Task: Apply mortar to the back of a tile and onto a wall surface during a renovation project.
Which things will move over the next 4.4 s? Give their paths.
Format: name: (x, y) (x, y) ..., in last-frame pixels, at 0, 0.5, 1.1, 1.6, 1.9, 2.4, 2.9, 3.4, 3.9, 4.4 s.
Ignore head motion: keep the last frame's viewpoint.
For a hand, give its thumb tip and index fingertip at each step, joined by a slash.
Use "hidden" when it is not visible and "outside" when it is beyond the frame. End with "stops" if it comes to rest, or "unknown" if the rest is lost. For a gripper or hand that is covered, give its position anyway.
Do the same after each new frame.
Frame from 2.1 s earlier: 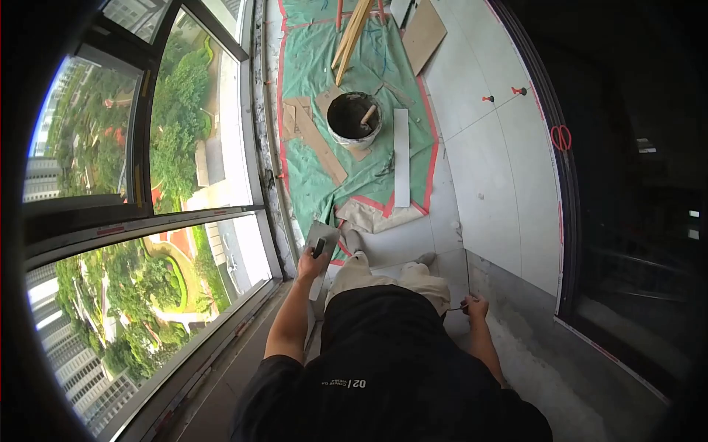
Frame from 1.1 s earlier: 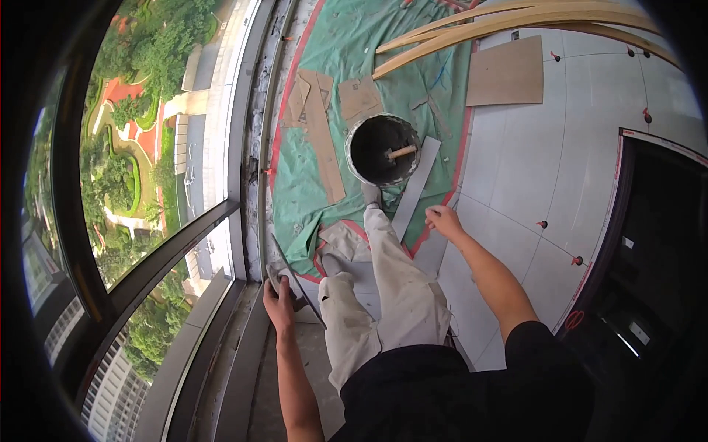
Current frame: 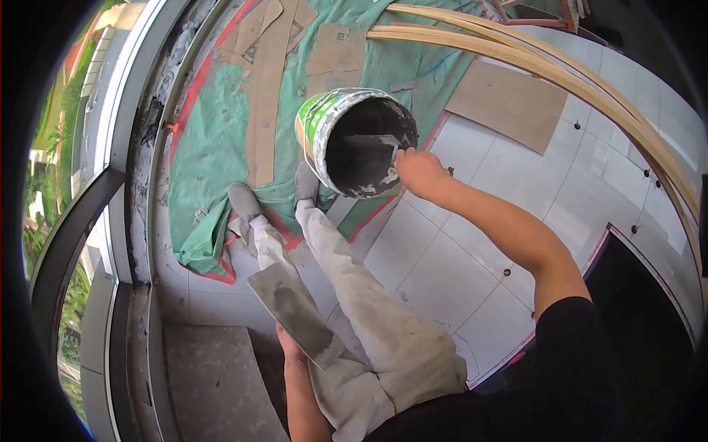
flat rectangular steel plastering float: (295, 315) (298, 310) (294, 322) (293, 311) (308, 296) (292, 311) (285, 310) (285, 307) (284, 306) (279, 304)
wooden-handled mortar trowel: (385, 145) (421, 127) (422, 152) (395, 141) (429, 121) (337, 124) (395, 127) (393, 131) (389, 139) (384, 141)
left hand: (289, 310)/(295, 301) (288, 306)/(296, 297) (289, 318)/(292, 308) (293, 310)/(294, 303) (287, 310)/(287, 302) (291, 309)/(291, 302) (284, 308)/(284, 300) (287, 305)/(286, 299) (282, 302)/(282, 295) (278, 302)/(279, 294)
right hand: (403, 168)/(403, 159) (435, 149)/(440, 147) (419, 182)/(424, 189) (383, 165)/(389, 173) (388, 132)/(390, 134) (356, 156)/(349, 138) (401, 160)/(400, 161) (398, 158)/(395, 162) (392, 170)/(386, 174) (387, 175)/(386, 181)

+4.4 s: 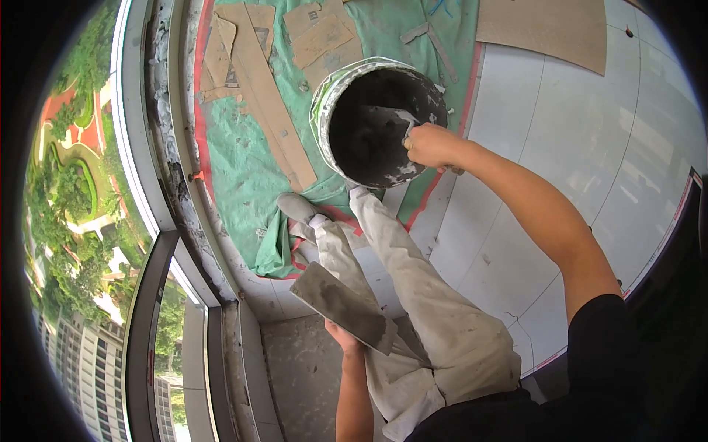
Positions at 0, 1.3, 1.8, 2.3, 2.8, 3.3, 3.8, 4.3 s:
flat rectangular steel plastering float: (343, 308) (344, 305) (317, 289) (339, 191) hidden hidden hidden hidden
wooden-handled mortar trowel: (400, 117) (388, 137) (365, 153) (444, 170) (455, 222) (402, 167) (431, 151) (456, 183)
left hand: (341, 307)/(342, 298) (341, 308)/(336, 296) (314, 285)/(317, 271) (339, 189)/(339, 176) unknown
right hand: (418, 153)/(421, 159) (387, 161)/(392, 157) (363, 172)/(376, 171) (456, 224)/(452, 233) (426, 273)/(427, 262) (418, 192)/(423, 183) (446, 189)/(451, 198) (475, 193)/(480, 207)

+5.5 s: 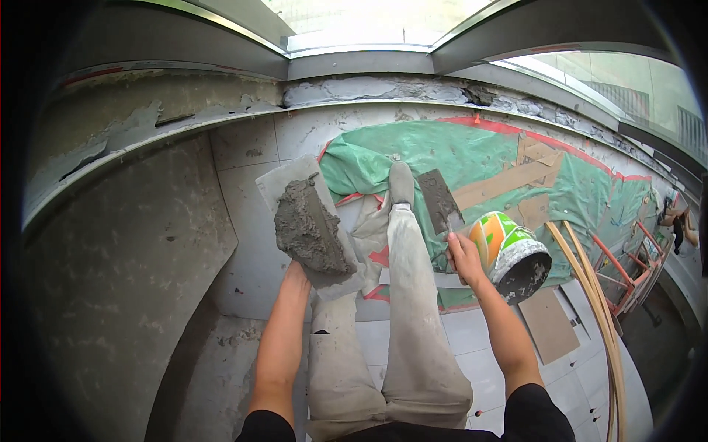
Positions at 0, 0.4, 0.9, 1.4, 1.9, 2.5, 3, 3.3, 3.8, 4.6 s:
flat rectangular steel plastering float: (311, 227) (360, 180) (353, 168) (354, 175) (354, 196) (332, 194) (346, 175) (352, 189) (336, 189) (353, 185)
wooden-handled mortar trowel: (444, 210) (426, 123) (405, 112) (381, 168) (353, 116) (329, 91) (372, 178) (363, 169) (347, 84) (369, 187)
left hand: (313, 217)/(331, 207) (356, 159)/(372, 152) (350, 159)/(365, 154) (339, 169)/(359, 162) (342, 187)/(363, 180) (323, 188)/(340, 176) (334, 180)/(350, 172) (333, 187)/(346, 178) (326, 181)/(343, 174) (325, 186)/(344, 176)
right hand: (452, 236)/(445, 245) (438, 150)/(433, 158) (420, 151)/(419, 141) (403, 195)/(408, 181) (370, 154)/(373, 149) (351, 121)/(359, 112) (397, 193)/(405, 182) (382, 178)/(391, 172) (368, 107)/(373, 98) (386, 191)/(394, 180)

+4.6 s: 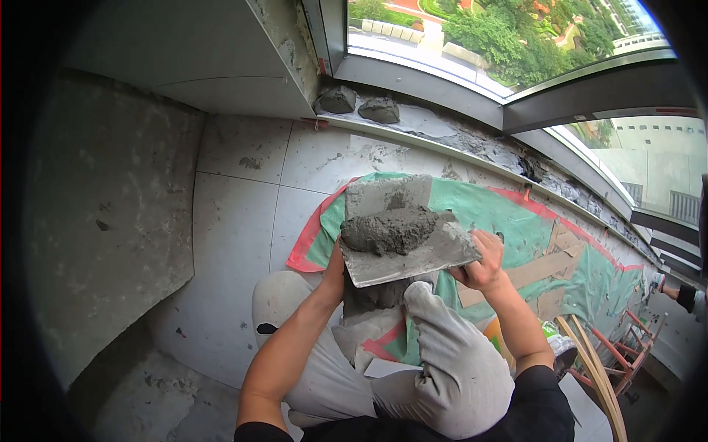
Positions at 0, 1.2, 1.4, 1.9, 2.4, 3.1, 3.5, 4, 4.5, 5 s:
flat rectangular steel plastering float: (385, 243) (381, 234) (380, 231) (355, 234) (406, 214) (372, 169) (383, 186) (424, 222) (449, 242) (522, 299)
wooden-handled mortar trowel: (417, 250) (420, 267) (420, 276) (484, 142) (598, 288) (531, 361) (503, 373) (508, 367) (532, 373) (575, 394)
left hand: (347, 233)/(373, 227) (353, 225)/(385, 223) (356, 235)/(381, 232) (360, 227)/(380, 226) (399, 211)/(414, 217) (383, 198)/(395, 200) (407, 172)/(413, 167) (422, 221)/(428, 230) (449, 237)/(454, 245) (529, 293)/(534, 292)
right hand: (440, 260)/(458, 247) (446, 283)/(467, 274) (458, 277)/(467, 262) (491, 174)/(500, 170) (577, 329)/(580, 328) (523, 381)/(525, 382) (500, 361)/(500, 365) (505, 359)/(507, 364) (526, 379)/(524, 383) (550, 403)/(543, 403)

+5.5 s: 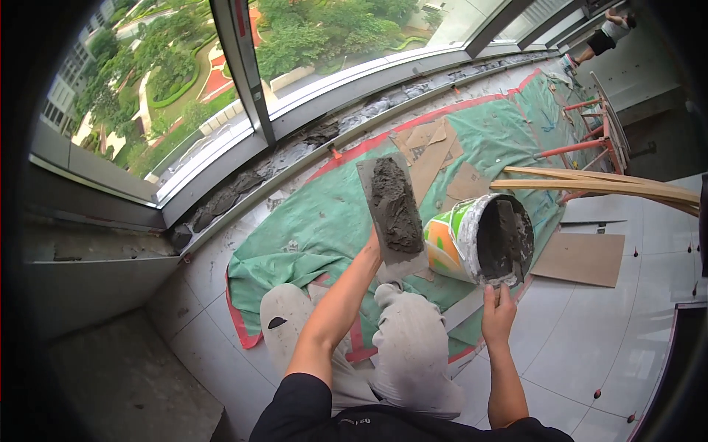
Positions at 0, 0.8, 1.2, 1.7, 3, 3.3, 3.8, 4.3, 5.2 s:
flat rectangular steel plastering float: (394, 214) (310, 269) (297, 244) (298, 252) (296, 212) (299, 251) (287, 257) (287, 211) (280, 250)
wooden-handled mortar trowel: (503, 245) (504, 261) (332, 249) (363, 186) (326, 208) (385, 152) (314, 130) (327, 218) (335, 118)
left hand: (393, 203)/(406, 200) (307, 260)/(321, 250) (291, 245)/(301, 233) (286, 241)/(294, 225) (280, 214)/(288, 203) (296, 249)/(303, 237) (283, 255)/(295, 248) (278, 212)/(291, 203) (278, 245)/(285, 233)
right hand: (488, 289)/(492, 298) (489, 311)/(493, 309) (375, 272)/(373, 249) (363, 180)/(366, 157) (345, 197)/(350, 182) (376, 158)/(376, 140) (335, 150)/(335, 138) (350, 217)/(356, 201) (358, 129)/(360, 123)

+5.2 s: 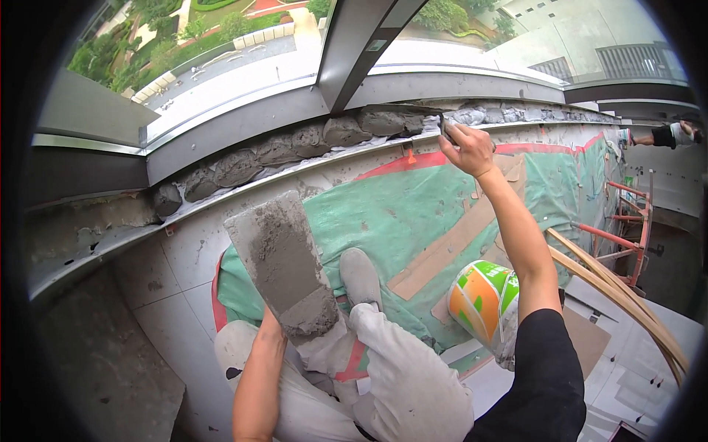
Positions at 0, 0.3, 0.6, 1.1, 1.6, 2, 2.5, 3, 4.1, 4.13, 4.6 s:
flat rectangular steel plastering float: (288, 273) (282, 267) (257, 277) (261, 287) (290, 298) (251, 320) (234, 319) (241, 306) stops
wooden-handled mortar trowel: (415, 112) (428, 157) (377, 219) (341, 278) (315, 282) (154, 161) (195, 182) (301, 320) (262, 140) (265, 147) (336, 342)
left hand: (286, 266)/(299, 250) (276, 261)/(292, 251) (260, 275)/(278, 267) (252, 285)/(280, 275) (258, 299)/(289, 280) (238, 319)/(260, 300) (223, 314)/(236, 297) (224, 304)/(251, 283) (232, 308)/(249, 288) (234, 306)/(253, 287) (242, 300)/(262, 286)
right hand: (440, 141)/(445, 133) (439, 212)/(434, 193) (399, 273)/(392, 248) (383, 305)/(383, 284) (351, 299)/(356, 283) (221, 259)/(201, 230) (245, 227)/(258, 214) (341, 321)/(344, 307) (301, 184)/(314, 170) (308, 195)/(321, 180) (373, 323)/(363, 310)

